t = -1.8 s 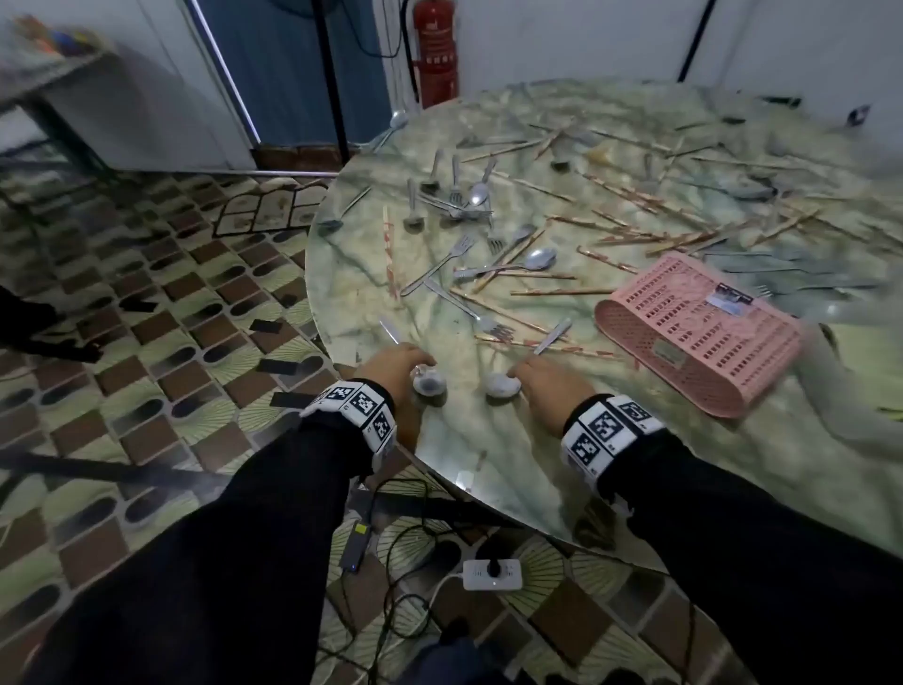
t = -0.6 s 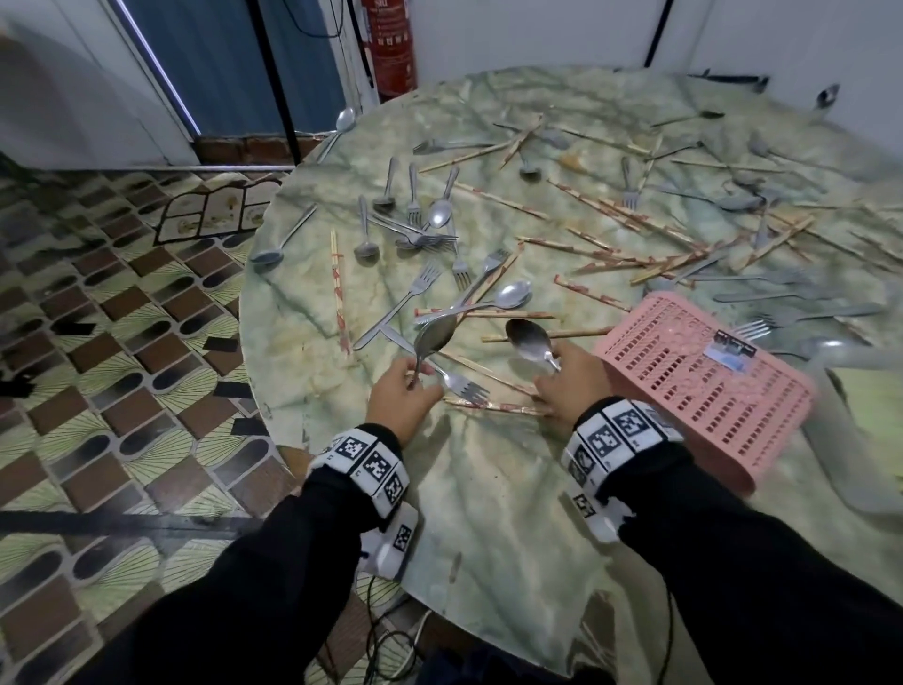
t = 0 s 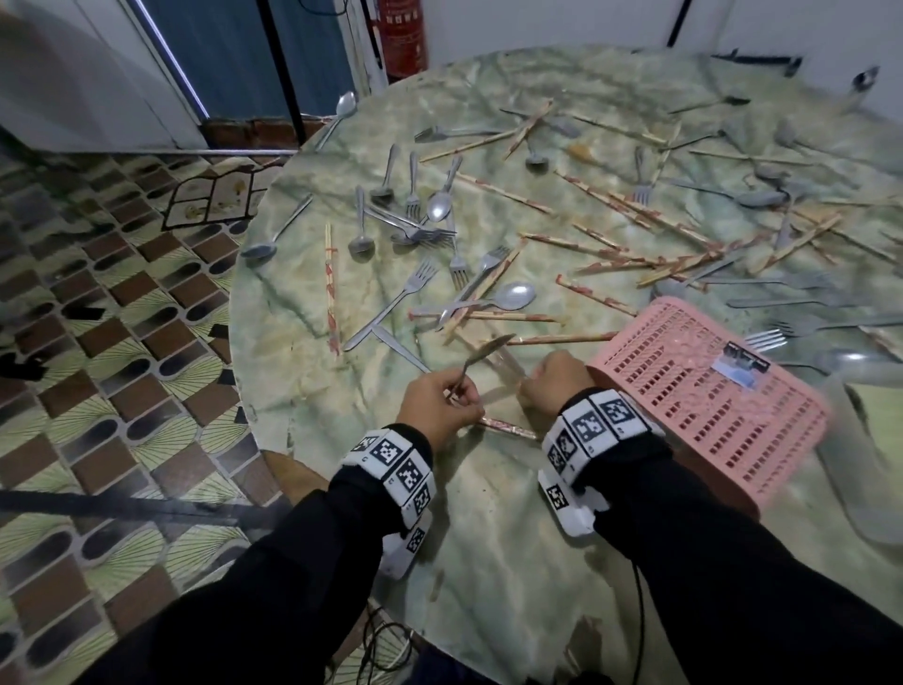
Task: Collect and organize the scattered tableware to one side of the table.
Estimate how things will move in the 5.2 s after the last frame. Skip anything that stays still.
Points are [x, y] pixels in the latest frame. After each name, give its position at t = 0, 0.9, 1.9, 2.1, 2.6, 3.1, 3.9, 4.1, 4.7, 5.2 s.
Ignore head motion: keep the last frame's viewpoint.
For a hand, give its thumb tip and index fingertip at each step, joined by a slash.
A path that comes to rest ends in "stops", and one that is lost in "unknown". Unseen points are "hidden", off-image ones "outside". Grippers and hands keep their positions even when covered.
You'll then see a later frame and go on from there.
bunch of spoons, forks and chopsticks: hidden hidden [388, 281] [401, 277] [411, 292] [415, 294] [396, 316] [373, 301] [483, 278] [506, 304]
bunch of chopsticks and cutlery: hidden hidden [454, 349] [430, 340] [449, 363] [445, 409] [447, 396] [445, 401] [561, 340] [578, 325]
metal spoon: [508, 370] [594, 381] hidden hidden hidden hidden hidden hidden hidden hidden
metal fork: [406, 353] [406, 353] [406, 353] [406, 353] [425, 371] [419, 456] hidden hidden hidden hidden
red-patterned wooden chopstick: [508, 428] [546, 415] hidden hidden hidden hidden hidden hidden hidden hidden
left hand: [479, 413]/[478, 403] [485, 432]/[481, 447] [386, 305]/[384, 314] [392, 307]/[388, 308] [397, 309]/[383, 316] [390, 321]/[385, 321] [386, 333]/[373, 340] [372, 311]/[363, 326] [475, 309]/[478, 307] [490, 323]/[482, 317]
right hand: [524, 383]/[533, 387] [604, 370]/[599, 368] [429, 382]/[444, 375] [413, 366]/[429, 362] [445, 388]/[463, 388] [474, 414]/[456, 413] [450, 422]/[462, 432] [447, 427]/[462, 435] [522, 350]/[521, 359] [539, 328]/[546, 344]

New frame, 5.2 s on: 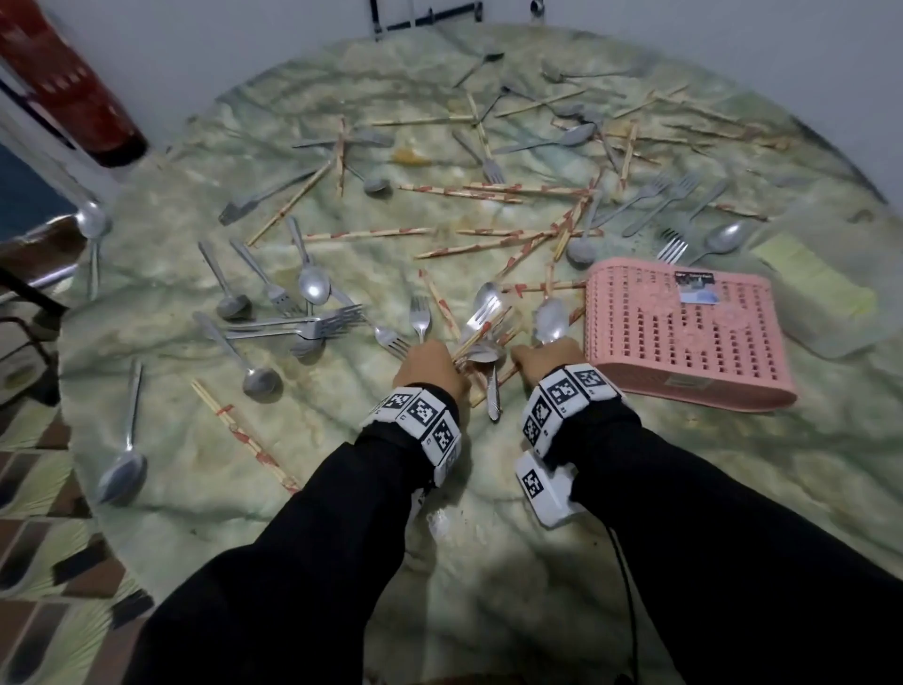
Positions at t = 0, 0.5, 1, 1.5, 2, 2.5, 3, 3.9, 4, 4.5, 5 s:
bunch of spoons, forks and chopsticks: [466, 346] [472, 356] [460, 333] [473, 336] [483, 331] [499, 339] [450, 380] [387, 366] [386, 366] [338, 293] [392, 305]
bunch of chopsticks and cutlery: [547, 328] [536, 342] [540, 339] [549, 342] [572, 349] [594, 368] [587, 399] [448, 346] [452, 340] [473, 323] [444, 338]
left hand: [464, 374]/[449, 373] [458, 385]/[450, 384] [438, 356]/[429, 355] [455, 356]/[444, 356] [454, 358]/[461, 355] [491, 367]/[480, 378] [463, 413]/[468, 425] [401, 394]/[406, 401] [398, 402]/[390, 409] [347, 334]/[351, 326] [372, 336]/[376, 332]
right hand: [515, 351]/[527, 360] [521, 356]/[529, 371] [529, 359]/[526, 366] [535, 366]/[537, 376] [555, 370]/[552, 375] [571, 384]/[575, 387] [571, 406]/[573, 415] [415, 353]/[422, 368] [424, 352]/[430, 363] [455, 338]/[473, 355] [421, 372]/[439, 370]

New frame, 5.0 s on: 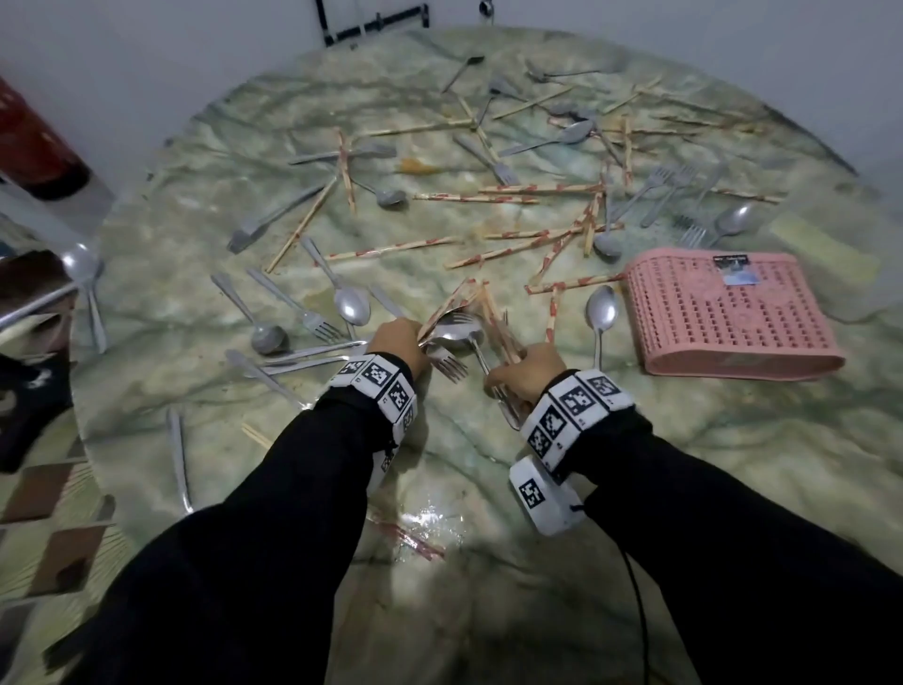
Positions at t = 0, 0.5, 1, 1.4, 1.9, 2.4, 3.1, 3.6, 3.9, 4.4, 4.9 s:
bunch of spoons, forks and chopsticks: [440, 319] [440, 322] [443, 324] [470, 306] [478, 330] [401, 290] [194, 253] [206, 208] [221, 195] [216, 182] [199, 156]
bunch of chopsticks and cutlery: [505, 346] [489, 345] [488, 355] [549, 354] [598, 417] [541, 383] [247, 342] [258, 262] [279, 245] [237, 211] [196, 176]
left hand: [426, 353]/[425, 348] [422, 351]/[421, 342] [432, 357]/[425, 350] [470, 340]/[458, 335] [496, 358]/[474, 354] [419, 317]/[420, 333] [166, 302]/[150, 304] [180, 243]/[179, 234] [209, 226]/[201, 216] [197, 194]/[186, 190] [175, 164]/[161, 160]
right hand: [488, 383]/[502, 379] [490, 379]/[505, 373] [494, 387]/[509, 387] [552, 390]/[554, 384] [595, 441]/[590, 443] [530, 403]/[525, 399] [242, 365]/[219, 347] [249, 281]/[241, 255] [269, 271]/[265, 246] [231, 231]/[221, 208] [193, 191]/[176, 183]

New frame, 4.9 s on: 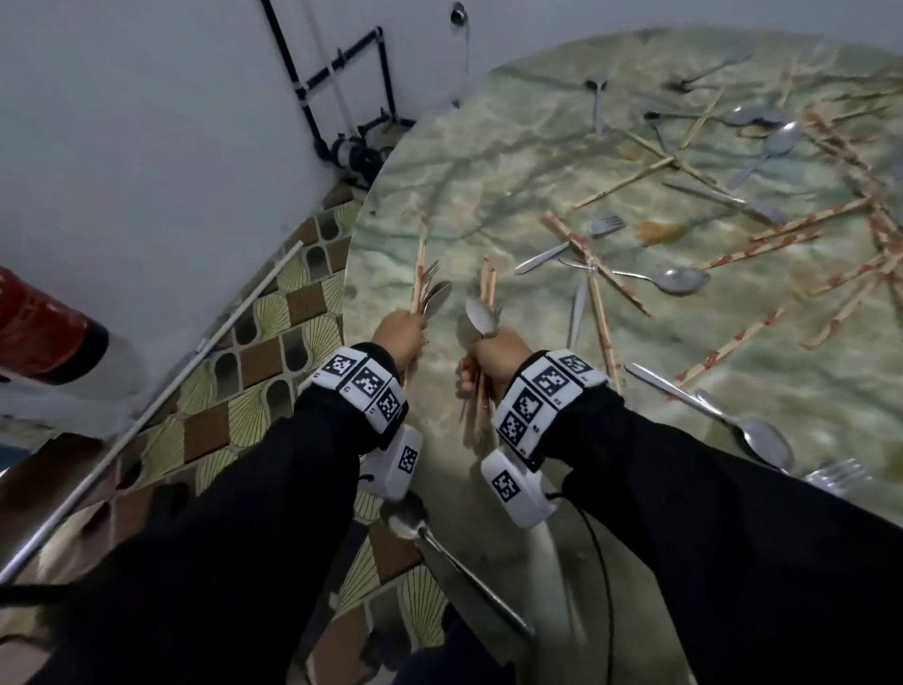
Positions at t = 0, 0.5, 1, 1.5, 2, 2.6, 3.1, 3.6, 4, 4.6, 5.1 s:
bunch of spoons, forks and chopsticks: [422, 302] [420, 277] [438, 299] [436, 265] [433, 259] [429, 272] stops
bunch of chopsticks and cutlery: [483, 339] [443, 282] hidden hidden hidden hidden hidden hidden hidden hidden hidden
metal spoon: [449, 558] [449, 558] [449, 558] [449, 558] [449, 558] [449, 558] [424, 556] [649, 634] outside outside outside
metal spoon: [700, 571] [700, 571] [700, 571] [700, 571] [700, 571] [700, 571] [700, 571] [700, 571] [700, 571] [674, 509] [667, 524]
left hand: [420, 327]/[425, 333] [418, 301]/[427, 281] [417, 330]/[400, 296] [417, 297]/[428, 284] [420, 283]/[416, 269] [424, 340]/[431, 322] [451, 457]/[462, 437] [559, 511]/[572, 492] [641, 522]/[663, 466] [638, 503]/[627, 494] [626, 528]/[615, 511]
right hand: [472, 357]/[469, 358] [413, 311]/[418, 292] [429, 330]/[459, 293] [420, 316]/[414, 273] [433, 305]/[444, 254] [454, 447]/[458, 438] [448, 570]/[455, 556] [648, 653]/[654, 678] outside outside outside

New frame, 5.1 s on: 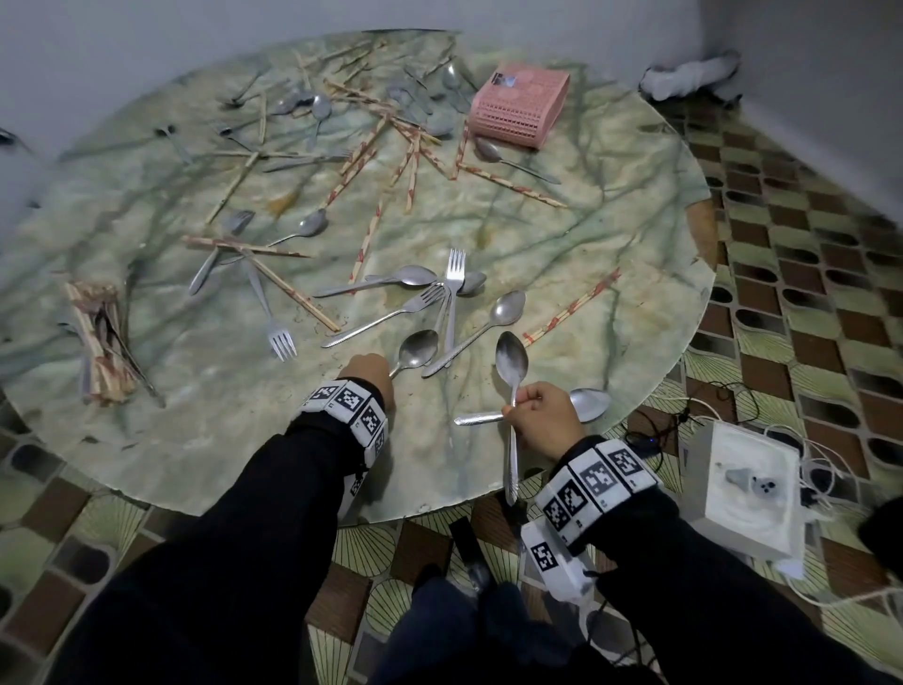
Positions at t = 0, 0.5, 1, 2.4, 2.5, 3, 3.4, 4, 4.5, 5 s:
metal spoon: [512, 395] [549, 391] [541, 365] [571, 345] [581, 341] [602, 284] [575, 278] [583, 250] [563, 226] [517, 204]
metal spoon: [404, 362] [427, 319] [476, 318] [505, 326] [503, 329] [494, 291] [516, 316] [516, 301] [500, 262] [457, 249]
pair of red-patterned chopsticks: [570, 308] [570, 308] [570, 308] [570, 308] [570, 308] [570, 308] [554, 308] [567, 279] [545, 251] [509, 239]
left hand: [379, 383]/[372, 382] [410, 348]/[420, 351] [459, 349]/[459, 345] [485, 352]/[473, 347] [481, 352]/[473, 352] [486, 315]/[487, 318] [513, 361]/[505, 347] [520, 341]/[514, 328] [517, 301]/[511, 300] [480, 258]/[479, 276]
right hand: [499, 408]/[511, 404] [532, 421]/[538, 419] [526, 388]/[544, 389] [579, 370]/[584, 378] [584, 372]/[590, 373] [571, 300]/[585, 315] [556, 300]/[578, 303] [565, 268]/[569, 284] [541, 253]/[559, 255] [498, 238]/[512, 238]

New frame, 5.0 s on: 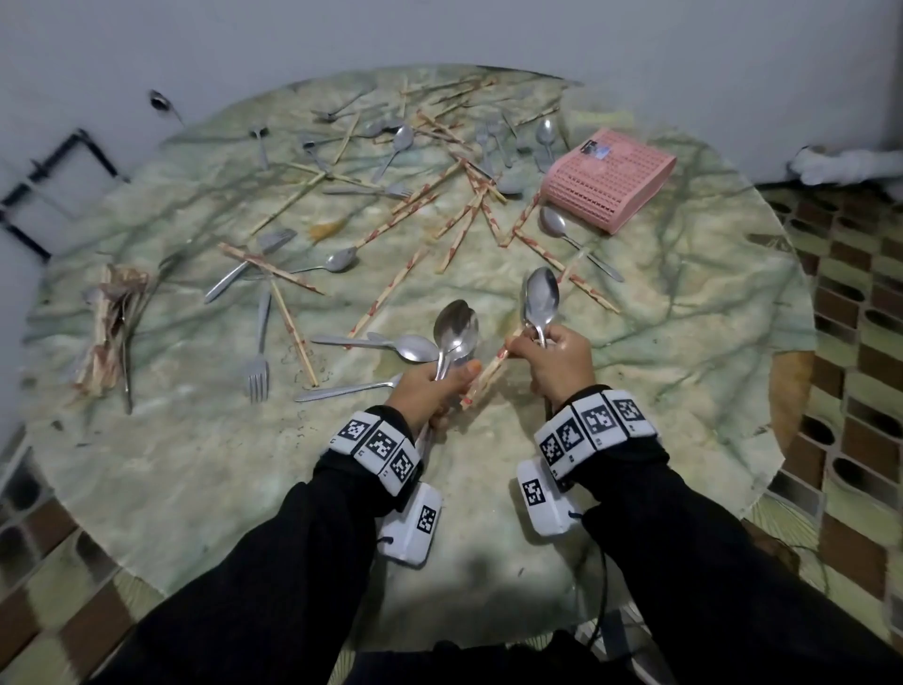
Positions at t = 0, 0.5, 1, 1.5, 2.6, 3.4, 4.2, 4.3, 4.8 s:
metal spoon: [540, 311] [340, 331] [283, 310] [275, 319] [395, 344] [380, 347] [456, 356] [485, 355] [506, 342]
metal spoon: [450, 346] [309, 332] [185, 323] [207, 294] [285, 329] [297, 314] [363, 293] [373, 294] [385, 322]
pair of red-patterned chopsticks: [497, 364] [296, 384] [158, 306] [159, 275] hidden hidden hidden hidden hidden
left hand: [475, 361]/[468, 383] [335, 348]/[347, 354] [206, 338]/[206, 343] [231, 336]/[215, 330] [252, 354]/[268, 342] [282, 335]/[280, 332] [354, 311]/[348, 319] [361, 316]/[362, 320] [368, 352]/[360, 348]
right hand: [505, 343]/[519, 349] [334, 362]/[341, 367] [284, 337]/[298, 337] [285, 333]/[301, 335] [370, 373]/[386, 387] [379, 375]/[387, 388] [450, 365]/[442, 352] [469, 362]/[466, 358] [472, 367]/[484, 377]

